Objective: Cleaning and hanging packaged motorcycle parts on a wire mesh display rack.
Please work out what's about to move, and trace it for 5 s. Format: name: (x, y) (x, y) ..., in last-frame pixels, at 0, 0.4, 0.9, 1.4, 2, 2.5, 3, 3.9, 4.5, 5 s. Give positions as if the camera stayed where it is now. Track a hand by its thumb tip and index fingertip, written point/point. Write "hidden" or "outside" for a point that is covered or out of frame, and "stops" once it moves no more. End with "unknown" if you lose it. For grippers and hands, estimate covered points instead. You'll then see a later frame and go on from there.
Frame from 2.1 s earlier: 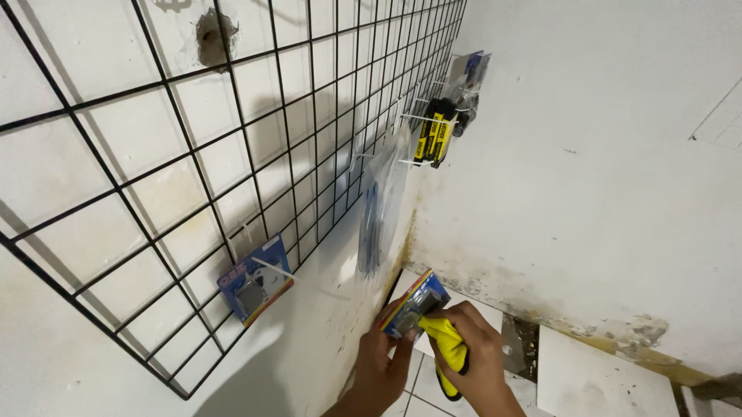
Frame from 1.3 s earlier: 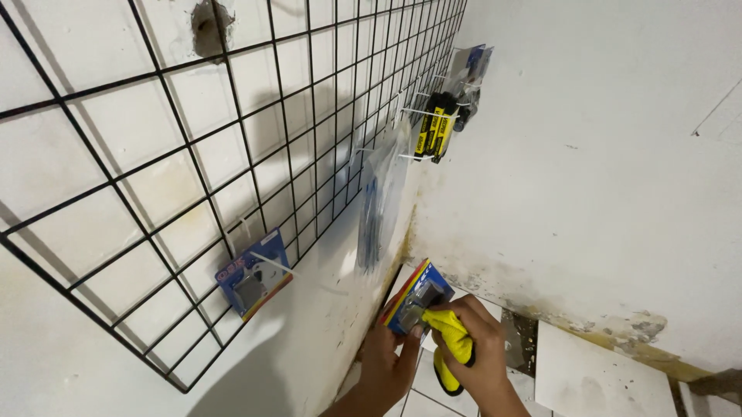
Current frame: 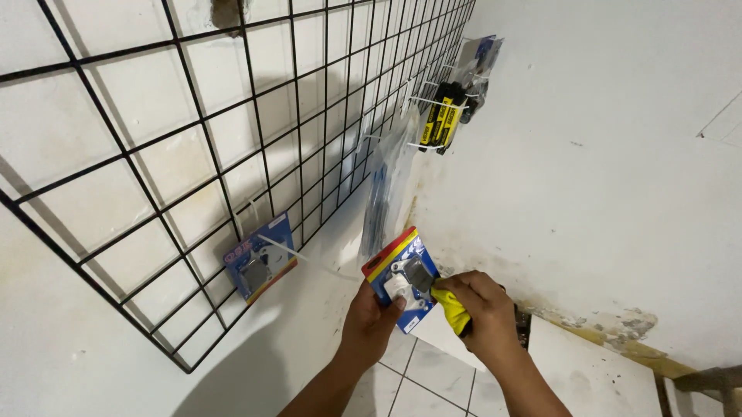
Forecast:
blue brake pad package: (402, 278) (405, 277) (406, 272) (410, 264) (404, 286) (416, 317) (419, 323) (424, 324) (418, 322) (415, 310)
yellow cleaning cloth: (453, 310) (450, 315) (456, 303) (424, 341) (443, 324) (476, 326) (451, 317) (450, 314) (438, 316) (463, 307)
left hand: (403, 304)/(400, 277) (405, 304)/(400, 276) (409, 300)/(395, 265) (410, 294)/(394, 267) (411, 310)/(415, 337) (405, 341)/(411, 306) (409, 338)/(411, 308) (415, 342)/(419, 307) (412, 337)/(413, 305) (404, 326)/(406, 296)
right hand: (445, 310)/(438, 285) (446, 315)/(435, 289) (447, 299)/(444, 273) (414, 338)/(411, 312) (437, 300)/(437, 290) (473, 324)/(453, 298) (452, 324)/(432, 288) (435, 304)/(432, 281) (430, 316)/(418, 290) (455, 300)/(444, 272)

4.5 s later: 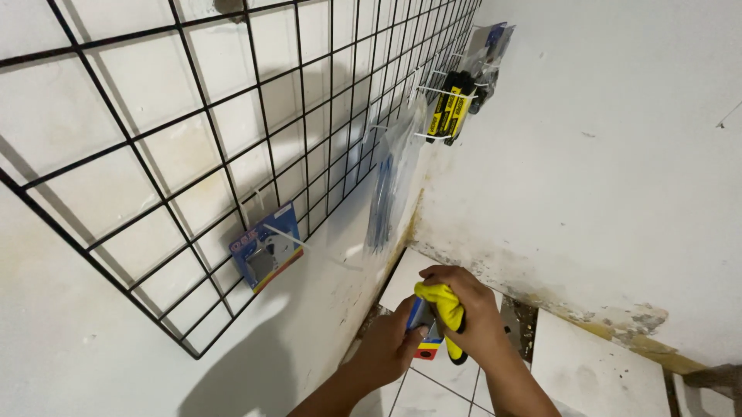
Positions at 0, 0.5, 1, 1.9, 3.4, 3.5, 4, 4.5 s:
yellow cleaning cloth: (446, 313) (471, 304) (452, 310) (440, 315) (447, 320) (454, 314) (472, 311) (474, 312)
left hand: (420, 333)/(421, 302) (412, 323)/(414, 293) (421, 333)/(426, 299) (417, 329)/(416, 292) (425, 336)/(422, 301) (425, 336)/(425, 300) (419, 334)/(422, 303) (413, 325)/(410, 292)
right hand: (438, 313)/(426, 286) (463, 297)/(452, 269) (441, 317)/(433, 289) (421, 315)/(423, 298) (435, 318)/(430, 294) (433, 318)/(434, 286) (465, 313)/(454, 280) (466, 314)/(458, 282)

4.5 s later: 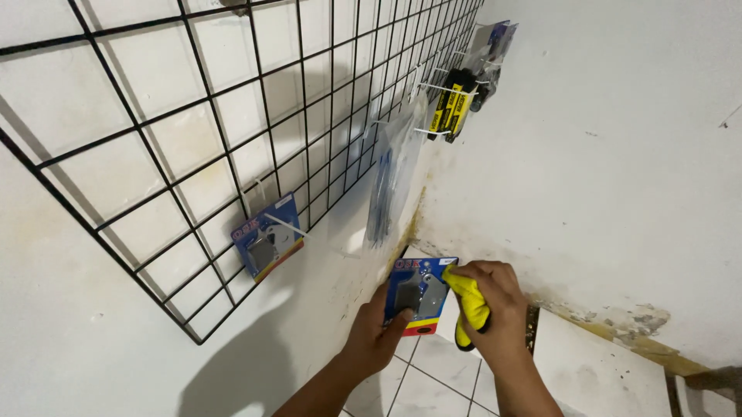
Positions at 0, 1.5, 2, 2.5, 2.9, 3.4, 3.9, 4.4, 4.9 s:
blue brake pad package: (419, 297) (421, 297) (422, 302) (410, 278) (411, 279) (407, 272) (420, 272) (416, 269) (404, 265)
yellow cleaning cloth: (468, 302) (468, 305) (461, 307) (458, 319) (459, 313) (452, 314) (419, 328) (419, 317) (427, 309)
left hand: (408, 314)/(406, 282) (410, 318)/(410, 285) (411, 321)/(413, 292) (402, 294)/(397, 265) (402, 293)/(398, 265) (398, 285)/(394, 258) (410, 288)/(408, 261) (392, 276)/(408, 261) (377, 270)/(396, 261)
right hand: (461, 304)/(454, 272) (461, 310)/(452, 274) (449, 305)/(442, 275) (449, 317)/(445, 286) (453, 314)/(446, 280) (447, 316)/(439, 283) (414, 324)/(410, 304) (411, 313)/(404, 292) (422, 309)/(413, 286)

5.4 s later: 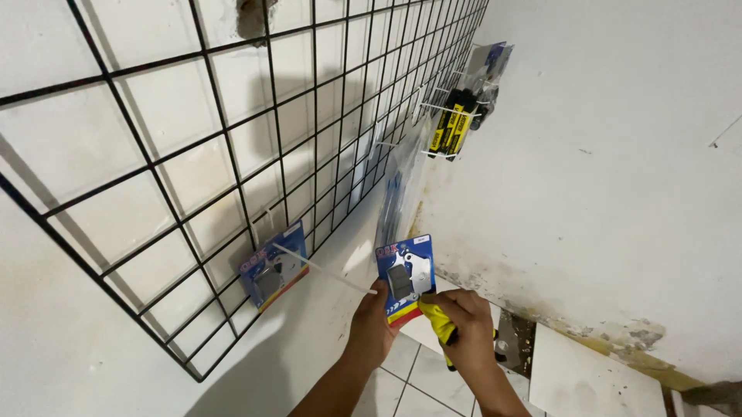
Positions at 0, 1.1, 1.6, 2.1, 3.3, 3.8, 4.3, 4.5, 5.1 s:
blue brake pad package: (407, 280) (419, 275) (421, 274) (418, 277) (407, 272) (405, 276) (425, 294) (416, 280) (420, 297)
yellow cleaning cloth: (441, 323) (414, 327) (411, 325) (411, 322) (440, 313) (446, 317) (450, 300) (435, 315) (439, 322)
left hand: (379, 281)/(396, 285) (393, 277)/(413, 275) (394, 276)/(412, 276) (392, 278)/(415, 275) (377, 274)/(398, 267) (375, 277)/(395, 270) (398, 291)/(411, 280) (387, 279)/(406, 277) (391, 297)/(399, 282)
right hand: (435, 325)/(427, 300) (407, 320)/(401, 300) (407, 320)/(400, 300) (407, 317)/(398, 298) (433, 312)/(427, 290) (436, 312)/(434, 293) (441, 295)/(439, 270) (425, 309)/(424, 288) (426, 324)/(427, 298)

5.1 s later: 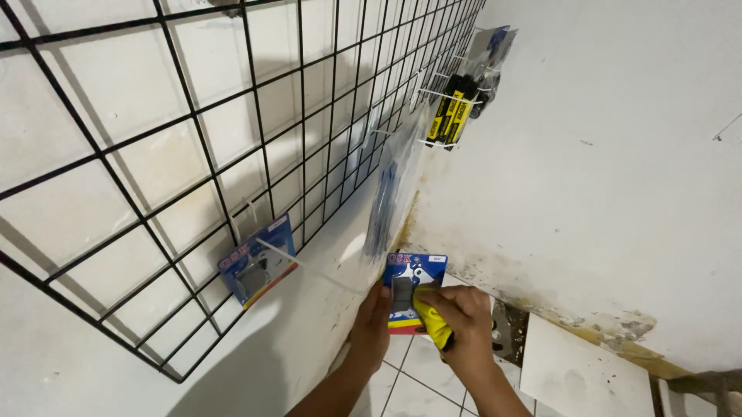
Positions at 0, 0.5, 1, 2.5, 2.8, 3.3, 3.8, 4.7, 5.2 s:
blue brake pad package: (413, 293) (412, 295) (417, 299) (409, 275) (407, 272) (407, 253) (404, 256) (414, 259) (418, 262)
yellow cleaning cloth: (432, 320) (428, 320) (433, 315) (431, 306) (429, 299) (428, 278) (430, 277) (431, 314) (440, 298)
left hand: (384, 293)/(392, 278) (384, 297)/(391, 282) (391, 302)/(404, 297) (389, 298)/(392, 275) (388, 294)/(390, 272) (387, 271)/(396, 253) (393, 274)/(401, 251) (381, 275)/(418, 250) (384, 275)/(420, 250)
right hand: (418, 322)/(420, 295) (415, 315)/(415, 293) (422, 313)/(419, 288) (419, 287)/(420, 273) (418, 284)/(419, 268) (419, 267)/(419, 248) (417, 259)/(419, 248) (420, 294)/(428, 282) (428, 279)/(437, 273)

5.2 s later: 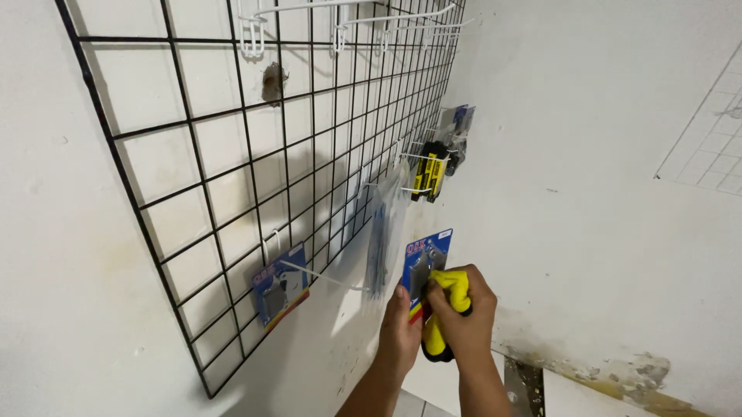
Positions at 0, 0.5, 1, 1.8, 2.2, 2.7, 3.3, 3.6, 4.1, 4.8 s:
yellow cleaning cloth: (446, 305) (440, 307) (440, 287) (444, 289) (448, 280) (446, 285) (439, 299) (450, 298) (452, 300) (444, 288)
left hand: (397, 290)/(425, 271) (397, 278)/(430, 266) (398, 286)/(430, 280) (402, 285)/(428, 272) (398, 274)/(418, 257) (391, 276)/(407, 258) (405, 286)/(425, 278) (401, 294)/(429, 286) (395, 298)/(424, 284) (402, 290)/(428, 287)
right hand: (435, 289)/(441, 283) (423, 291)/(429, 282) (432, 285)/(425, 257) (432, 294)/(426, 260) (441, 280)/(430, 249) (438, 287)/(428, 253) (425, 298)/(420, 267) (445, 304)/(431, 265) (443, 290)/(436, 263) (437, 288)/(425, 256)

